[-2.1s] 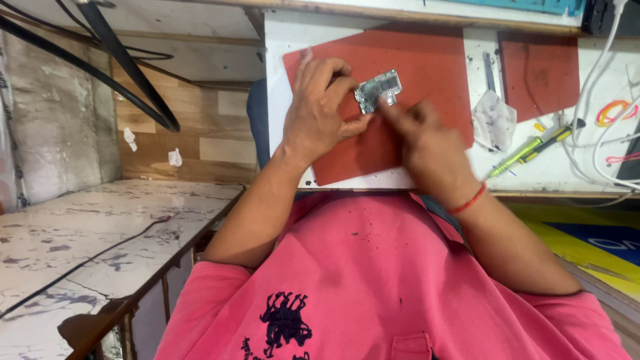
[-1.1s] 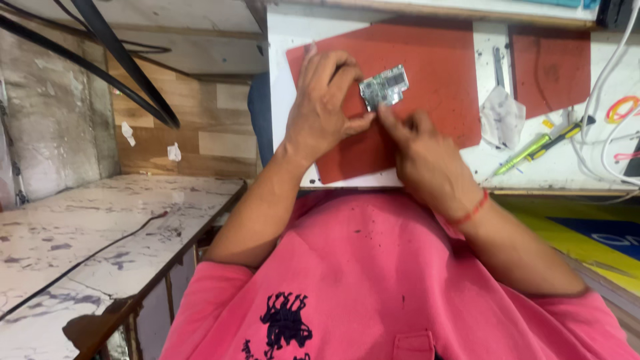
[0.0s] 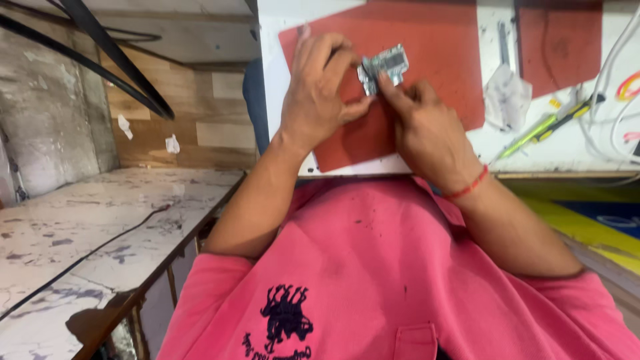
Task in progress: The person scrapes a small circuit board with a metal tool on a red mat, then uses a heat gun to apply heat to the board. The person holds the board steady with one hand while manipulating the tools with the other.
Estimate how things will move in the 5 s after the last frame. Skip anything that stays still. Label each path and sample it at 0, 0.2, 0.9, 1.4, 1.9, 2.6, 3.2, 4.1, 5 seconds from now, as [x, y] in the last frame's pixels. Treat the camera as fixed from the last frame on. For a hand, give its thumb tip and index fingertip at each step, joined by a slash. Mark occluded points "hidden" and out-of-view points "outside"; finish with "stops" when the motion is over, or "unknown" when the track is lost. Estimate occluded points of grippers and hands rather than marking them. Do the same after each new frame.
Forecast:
purple and teal toothbrush: [376, 71] [372, 60] [374, 83] [383, 84] [388, 85] [396, 60] [381, 90] [399, 59] [389, 83]
small circuit board: [383, 69] [385, 67] [382, 72] [384, 69] [381, 80] [379, 81] [385, 79] [379, 78] [388, 78]
left hand: [367, 100]/[357, 63] [368, 102]/[358, 63] [369, 103]/[357, 66] [366, 102]/[356, 73] [370, 105]/[358, 72] [368, 116]/[355, 83] [373, 106]/[349, 78] [371, 106]/[350, 78] [371, 107]/[354, 74]
right hand: [404, 114]/[384, 78] [397, 111]/[381, 77] [408, 118]/[382, 90] [419, 119]/[389, 90] [417, 109]/[394, 79] [420, 120]/[397, 87] [423, 113]/[398, 81] [419, 108]/[401, 72] [415, 111]/[395, 79]

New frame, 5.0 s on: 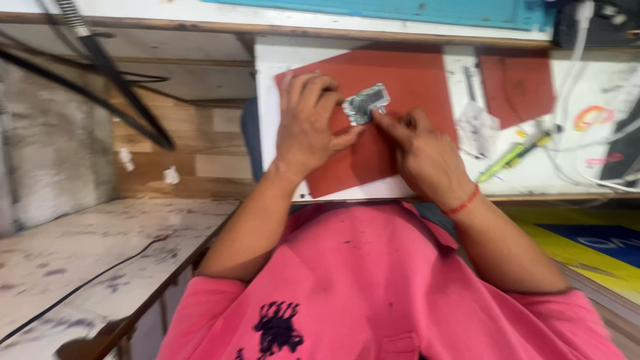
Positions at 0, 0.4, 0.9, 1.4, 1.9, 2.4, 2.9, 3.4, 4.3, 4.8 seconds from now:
purple and teal toothbrush: [368, 109] [361, 105] [363, 109] [362, 78] [373, 86] [379, 95] [382, 106] [384, 114] [376, 79] [372, 88]
small circuit board: [366, 104] [357, 96] [360, 96] [361, 94] [363, 98] [364, 100] [365, 94] [362, 95] [358, 93] [362, 97]
left hand: [353, 130]/[335, 102] [348, 126]/[333, 97] [350, 124]/[334, 96] [350, 125]/[336, 97] [353, 121]/[337, 96] [357, 119]/[339, 95] [360, 121]/[340, 91] [355, 116]/[337, 91] [354, 117]/[335, 99] [360, 127]/[339, 101]
right hand: [393, 133]/[373, 105] [397, 138]/[371, 109] [398, 138]/[373, 107] [386, 128]/[371, 96] [401, 124]/[382, 96] [408, 122]/[388, 92] [414, 141]/[391, 109] [410, 138]/[391, 108] [401, 130]/[376, 100] [397, 136]/[369, 109]

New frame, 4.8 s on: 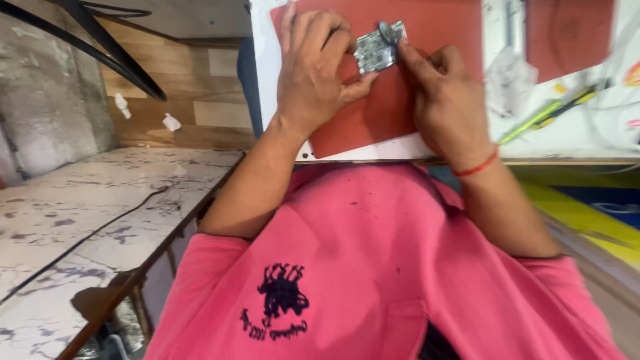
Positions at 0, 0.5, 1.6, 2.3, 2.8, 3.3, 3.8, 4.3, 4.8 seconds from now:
purple and teal toothbrush: [392, 38] [395, 40] [388, 58] [395, 41] [397, 45] [397, 40] [403, 35] [391, 33] [396, 50]
right hand: [415, 96]/[386, 64] [419, 88]/[402, 52] [411, 95]/[389, 60] [412, 93]/[393, 56] [418, 88]/[402, 51] [421, 83]/[403, 44] [422, 92]/[404, 50] [407, 86]/[395, 41] [418, 87]/[403, 47]

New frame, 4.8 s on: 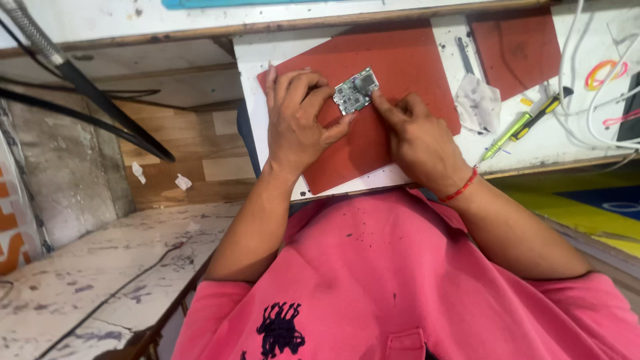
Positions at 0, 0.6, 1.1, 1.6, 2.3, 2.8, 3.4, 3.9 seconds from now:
purple and teal toothbrush: [368, 90] [374, 75] [362, 76] [363, 79] [340, 87] [361, 95] [407, 87] [426, 77]
small circuit board: [356, 91] [355, 89] [352, 88] [350, 89] [347, 89] [350, 93] [339, 93] [339, 93]
left hand: [347, 114]/[332, 91] [347, 117]/[330, 94] [345, 116]/[329, 92] [346, 117]/[326, 93] [341, 115]/[325, 85] [344, 118]/[322, 89] [299, 93]/[253, 51] outside
right hand: [394, 119]/[374, 87] [401, 117]/[377, 86] [396, 117]/[367, 90] [393, 119]/[367, 91] [379, 122]/[351, 96] [391, 120]/[361, 91] [415, 101]/[411, 72] [428, 124]/[438, 98]

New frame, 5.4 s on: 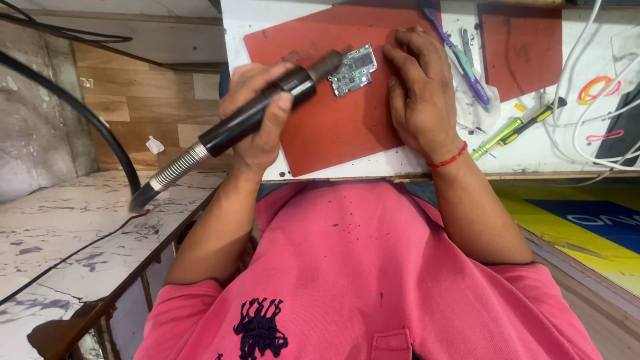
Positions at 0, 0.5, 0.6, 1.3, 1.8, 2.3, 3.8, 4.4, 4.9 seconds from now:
black heat gun with hose: [262, 108] [266, 112] [276, 125] [278, 124] [279, 122] [275, 117] [267, 112] [271, 123] [276, 123]
left hand: [296, 107]/[292, 76] [305, 109]/[294, 78] [305, 112]/[294, 79] [309, 112]/[299, 84] [311, 110]/[300, 79] [306, 105]/[294, 76] [296, 98]/[287, 76] [300, 102]/[291, 78] [305, 108]/[298, 83]
right hand: [397, 80]/[387, 50] [395, 78]/[385, 51] [394, 80]/[384, 51] [391, 80]/[384, 52] [390, 80]/[384, 52] [384, 80]/[381, 53] [376, 75]/[367, 45] [378, 66]/[370, 40] [378, 70]/[371, 43]

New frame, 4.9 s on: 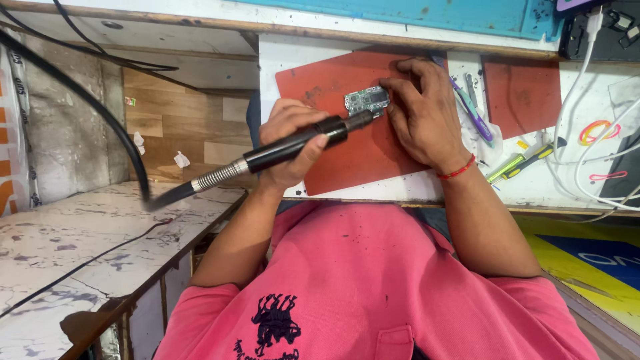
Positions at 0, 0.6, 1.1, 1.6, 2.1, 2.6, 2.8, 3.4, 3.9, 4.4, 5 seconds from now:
black heat gun with hose: [298, 144] [294, 130] [291, 133] [291, 133] [292, 135] [302, 139] [296, 137] [294, 136] [293, 137] [295, 140] [284, 131]
left hand: [325, 132]/[320, 111] [322, 120]/[312, 100] [322, 127]/[317, 107] [322, 127]/[316, 108] [321, 123]/[314, 102] [333, 135]/[325, 111] [327, 128]/[319, 106] [325, 126]/[315, 105] [328, 135]/[321, 112] [327, 130]/[319, 108] [312, 120]/[307, 102]
right hand: [392, 103]/[386, 79] [394, 103]/[386, 80] [391, 105]/[386, 81] [392, 104]/[387, 82] [391, 103]/[386, 81] [391, 105]/[385, 82] [391, 103]/[386, 81] [393, 101]/[387, 77] [392, 103]/[387, 78] [393, 102]/[387, 79] [382, 116]/[382, 78]

